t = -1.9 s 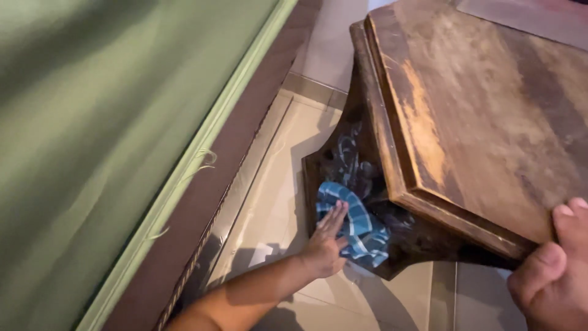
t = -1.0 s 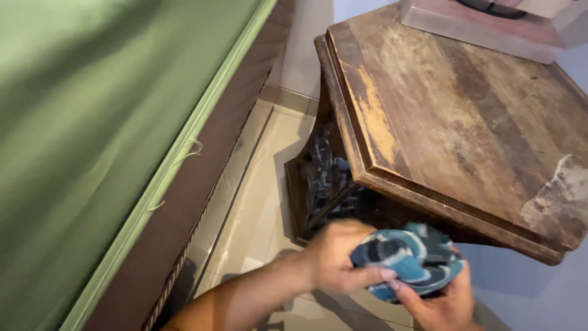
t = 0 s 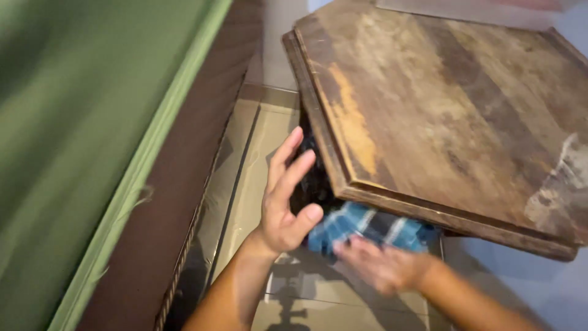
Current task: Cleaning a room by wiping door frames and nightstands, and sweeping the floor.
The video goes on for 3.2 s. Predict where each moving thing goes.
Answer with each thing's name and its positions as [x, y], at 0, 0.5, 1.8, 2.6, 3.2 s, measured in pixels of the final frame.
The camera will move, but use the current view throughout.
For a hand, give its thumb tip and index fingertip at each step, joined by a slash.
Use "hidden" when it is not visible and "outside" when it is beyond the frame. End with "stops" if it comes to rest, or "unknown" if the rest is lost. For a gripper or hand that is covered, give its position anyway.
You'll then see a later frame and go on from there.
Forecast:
blue plaid cloth: [369, 230] [445, 265] [360, 251] [453, 278] [388, 274]
left hand: [316, 206]/[307, 152] [345, 210]/[347, 169] [335, 219]/[338, 175] [348, 223]/[321, 179] [346, 225]/[321, 172]
right hand: [367, 267]/[345, 247] [403, 255]/[396, 240] [368, 256]/[365, 245] [391, 262]/[390, 243] [399, 269]/[393, 262]

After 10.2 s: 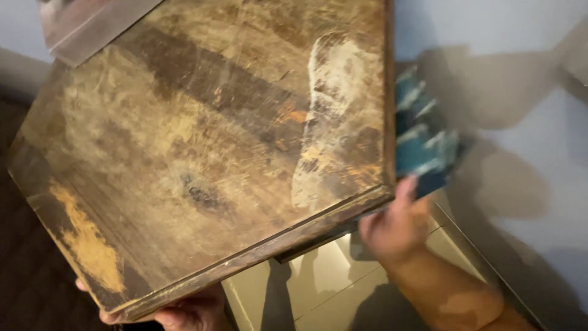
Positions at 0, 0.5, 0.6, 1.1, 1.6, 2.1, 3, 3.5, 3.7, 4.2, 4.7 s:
blue plaid cloth: [423, 143] [441, 114] [430, 48] [339, 230] [352, 231] [280, 261] [273, 257] [278, 259] [323, 241] [353, 225] [330, 239]
left hand: outside/[163, 323] outside/[94, 327] outside [156, 324]/[99, 312] [171, 324]/[114, 307] [182, 317]/[123, 299] [195, 317]/[125, 293] [203, 330]/[107, 311] outside/[110, 308] [202, 330]/[114, 304] outside/[114, 316]
right hand: [383, 186]/[393, 160] [422, 141]/[407, 118] [420, 76]/[400, 63] [348, 225]/[358, 200] [301, 239]/[332, 218] [261, 280]/[245, 281] [252, 262]/[234, 244] [283, 269]/[262, 261] [316, 261]/[299, 247] [353, 242]/[332, 237] [328, 249]/[314, 247]

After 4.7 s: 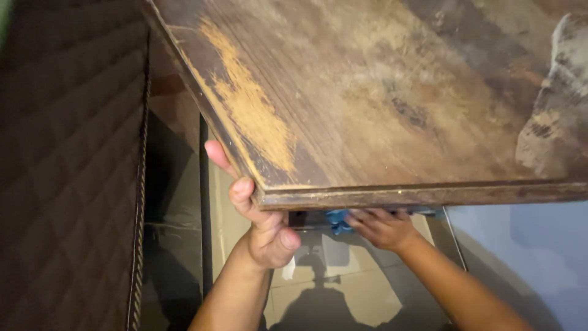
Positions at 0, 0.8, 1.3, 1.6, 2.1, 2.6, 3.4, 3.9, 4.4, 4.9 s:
blue plaid cloth: [363, 217] [428, 215] outside outside outside [288, 233] hidden hidden hidden hidden
left hand: [294, 236]/[241, 182] [254, 218]/[248, 180] [259, 193]/[251, 178] [267, 186]/[261, 179] [268, 189]/[266, 196] unknown
right hand: [356, 225]/[345, 218] [376, 252]/[354, 236] [447, 30]/outside [388, 15]/outside [441, 33]/outside [307, 225]/[291, 175] unknown

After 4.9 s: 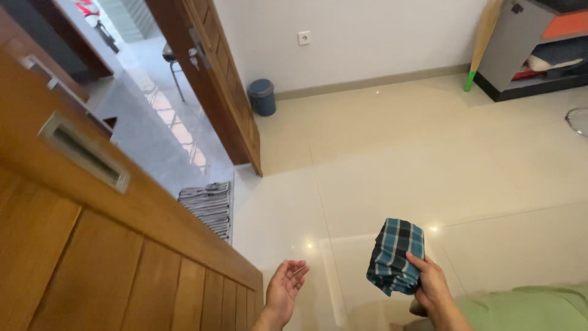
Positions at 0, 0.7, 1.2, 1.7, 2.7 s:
blue plaid cloth: [397, 257] [459, 131] [513, 136] outside outside
left hand: [284, 261]/[295, 263] [352, 99]/[370, 102] [411, 54]/[423, 60] [484, 23]/[495, 29] outside
right hand: [410, 254]/[406, 249] [471, 127]/[467, 130] [518, 136]/[521, 142] outside outside

